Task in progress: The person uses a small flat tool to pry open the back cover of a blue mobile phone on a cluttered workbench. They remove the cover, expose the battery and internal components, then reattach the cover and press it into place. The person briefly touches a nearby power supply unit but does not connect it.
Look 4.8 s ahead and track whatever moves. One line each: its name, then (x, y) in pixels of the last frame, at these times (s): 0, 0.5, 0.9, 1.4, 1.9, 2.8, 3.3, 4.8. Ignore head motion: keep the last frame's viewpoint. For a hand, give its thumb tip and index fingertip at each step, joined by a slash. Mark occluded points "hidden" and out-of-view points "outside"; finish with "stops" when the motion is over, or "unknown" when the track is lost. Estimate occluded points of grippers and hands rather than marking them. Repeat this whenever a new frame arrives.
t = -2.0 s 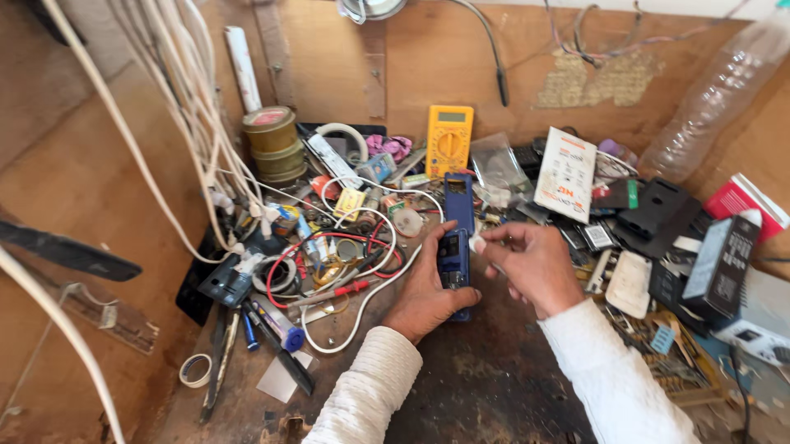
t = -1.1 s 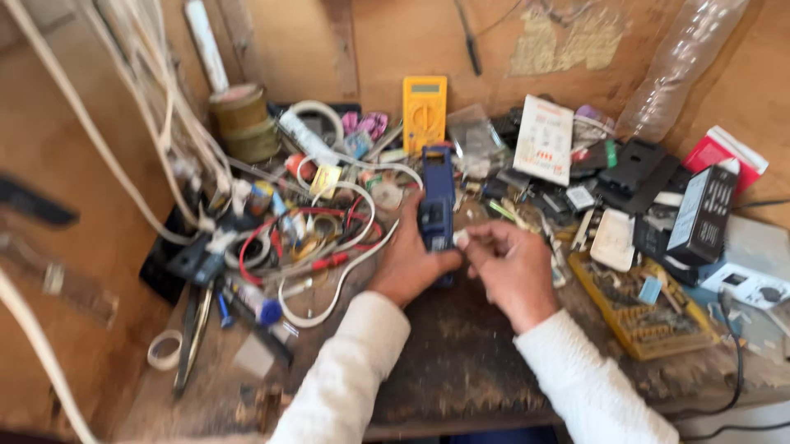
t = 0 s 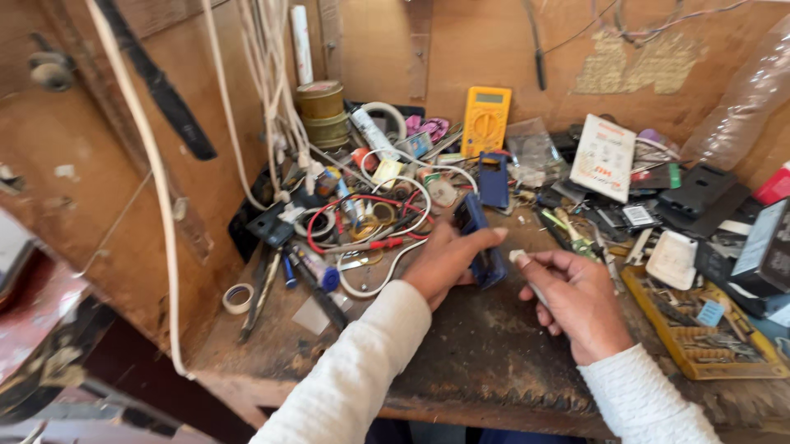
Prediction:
blue keypad mobile phone: (479, 241) (470, 253) (476, 258) (476, 258) (472, 238) (477, 245) (474, 238) (480, 242)
left hand: (499, 234)/(479, 215) (491, 241)/(459, 208) (498, 252)/(468, 214) (498, 251)/(467, 213) (487, 224)/(466, 206) (484, 229)/(470, 218) (466, 217)/(480, 228) (491, 230)/(473, 197)
right hand: (523, 262)/(518, 266) (522, 263)/(518, 284) (525, 265)/(519, 288) (526, 261)/(521, 290) (526, 260)/(522, 287) (525, 264)/(522, 291) (526, 263)/(523, 286) (524, 268)/(524, 257)

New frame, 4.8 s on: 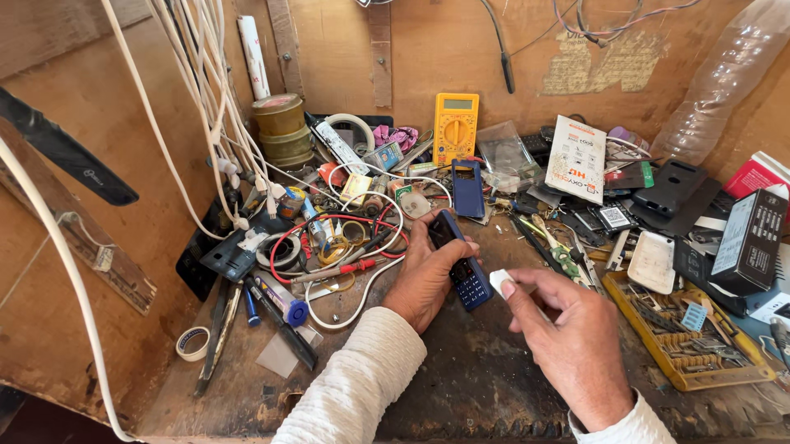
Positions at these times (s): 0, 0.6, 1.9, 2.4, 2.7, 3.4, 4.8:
flat metal pry tool: (513, 295) (513, 286) (515, 279) (514, 281) (513, 280) (499, 266) (503, 271)
left hand: (470, 248)/(449, 212) (472, 244)/(449, 213) (466, 231)/(455, 217) (459, 224)/(456, 218) (452, 224)/(455, 219) stops
right hand: (505, 288)/(505, 275) (501, 278)/(505, 271) (502, 270)/(502, 255) (496, 270)/(499, 253) (492, 269)/(498, 256) (491, 261)/(491, 246) (488, 261)/(488, 254)

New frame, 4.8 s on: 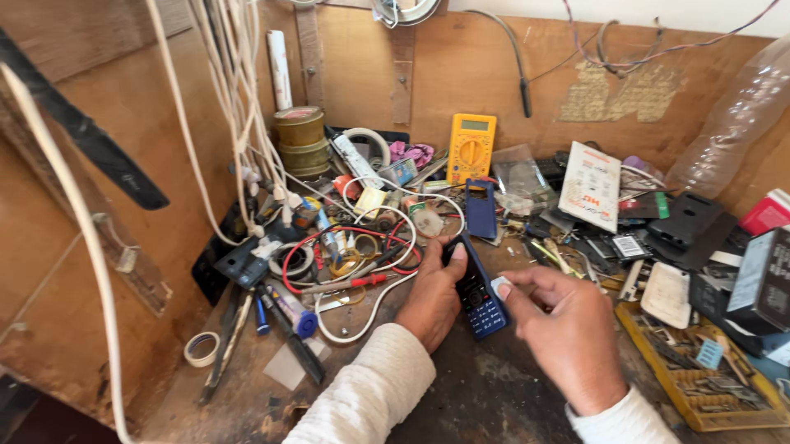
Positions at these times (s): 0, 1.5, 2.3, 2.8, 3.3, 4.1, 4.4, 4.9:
blue keypad mobile phone: (474, 286) (472, 284) (486, 289) (484, 270) stops
flat metal pry tool: (515, 296) (536, 321) (539, 322) (546, 304) (533, 292) (562, 307) (560, 307) (547, 314)
left hand: (461, 245)/(467, 238) (457, 246)/(459, 239) (477, 248)/(477, 240) (505, 288)/(466, 233) (497, 280)/(453, 224) (504, 275)/(459, 228) (506, 275)/(463, 228) (512, 291)/(463, 226)
right hand: (500, 285)/(500, 278) (522, 310)/(526, 318) (507, 315)/(512, 331) (516, 302)/(522, 302) (515, 291)/(513, 290) (528, 301)/(526, 282) (526, 298)/(525, 280) (521, 300)/(538, 258)

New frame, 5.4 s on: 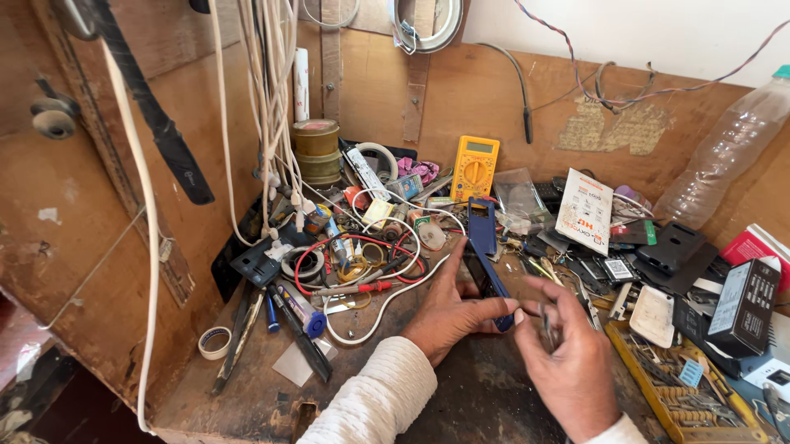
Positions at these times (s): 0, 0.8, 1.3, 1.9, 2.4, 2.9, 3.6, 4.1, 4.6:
blue keypad mobile phone: (489, 284) (486, 281) (493, 284) (495, 281) (494, 283) (486, 300) stops
flat metal pry tool: (546, 328) (527, 300) (525, 317) (523, 323) (538, 331) (572, 317) stops
yellow-green screwdriver with black grip: (559, 284) (559, 284) (559, 284) (559, 284) (559, 284) (559, 284) (559, 284) (566, 289) (605, 272)
left hand: (508, 308)/(464, 241) (496, 309)/(464, 239) (491, 317)/(484, 251) (490, 316)/(493, 253) (486, 311)/(487, 261) (470, 296)/(467, 286) (479, 324)/(467, 281) stops
right hand: (519, 316)/(535, 280) (524, 293)/(523, 294) (515, 308)/(515, 310) (513, 315)/(513, 316) (540, 318)/(548, 289) (592, 315)/(590, 309) (552, 305)/(569, 310) (566, 302)/(589, 311) (591, 302)/(591, 296)

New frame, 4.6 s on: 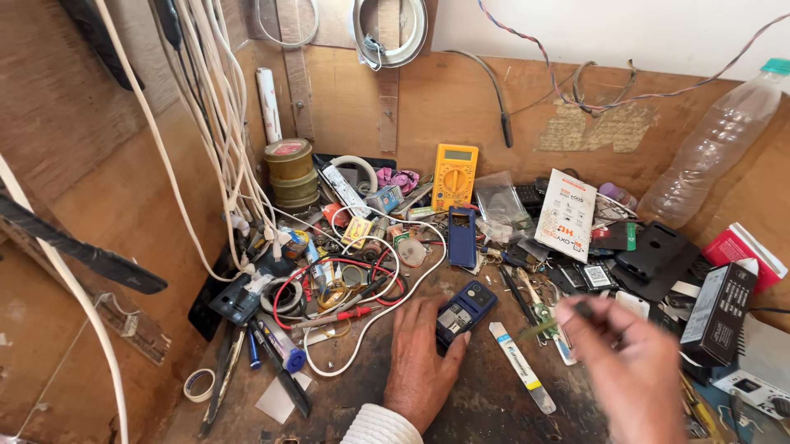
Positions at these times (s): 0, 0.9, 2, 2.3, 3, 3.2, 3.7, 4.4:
yellow-green screwdriver with black grip: (558, 321) (565, 312) (489, 288) (481, 286) (480, 295) stops
left hand: (461, 337)/(444, 299) (454, 315)/(448, 294) stops
right hand: (565, 317)/(566, 308) (551, 315)/(576, 280) (472, 288)/(494, 257) (477, 288)/(496, 256) (477, 287)/(495, 256) (482, 286)/(499, 251) (477, 282)/(488, 256) (482, 267)/(488, 243)

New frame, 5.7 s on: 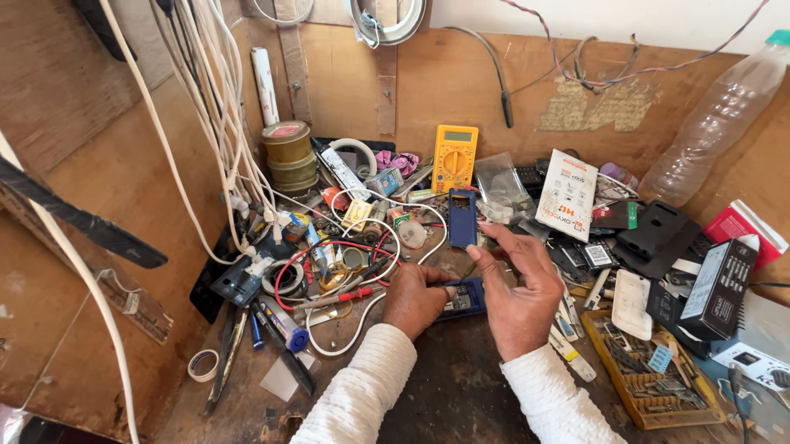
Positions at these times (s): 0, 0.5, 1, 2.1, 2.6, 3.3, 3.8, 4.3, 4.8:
blue keypad mobile phone: (453, 300) (461, 299) (455, 300) (469, 282) (471, 272) (458, 294) (464, 327) stops
yellow-green screwdriver with black grip: (485, 255) (484, 256) (485, 253) (548, 317) (541, 318) (545, 325) (557, 319) (548, 259) (515, 263)
left hand: (453, 293)/(454, 280) (453, 292)/(454, 279) (454, 293)/(455, 280) (438, 309)/(457, 285) (441, 301)/(458, 277) (463, 307)/(453, 260) (466, 296)/(462, 279) (470, 306)/(474, 278) (468, 307)/(473, 281)
right hand: (479, 253)/(489, 224) (487, 249)/(497, 216) (481, 256)/(500, 217) (536, 327)/(558, 293) (531, 328)/(551, 294) (532, 334)/(554, 297) (541, 329)/(583, 284) (532, 267)/(581, 222) (499, 270)/(530, 234)

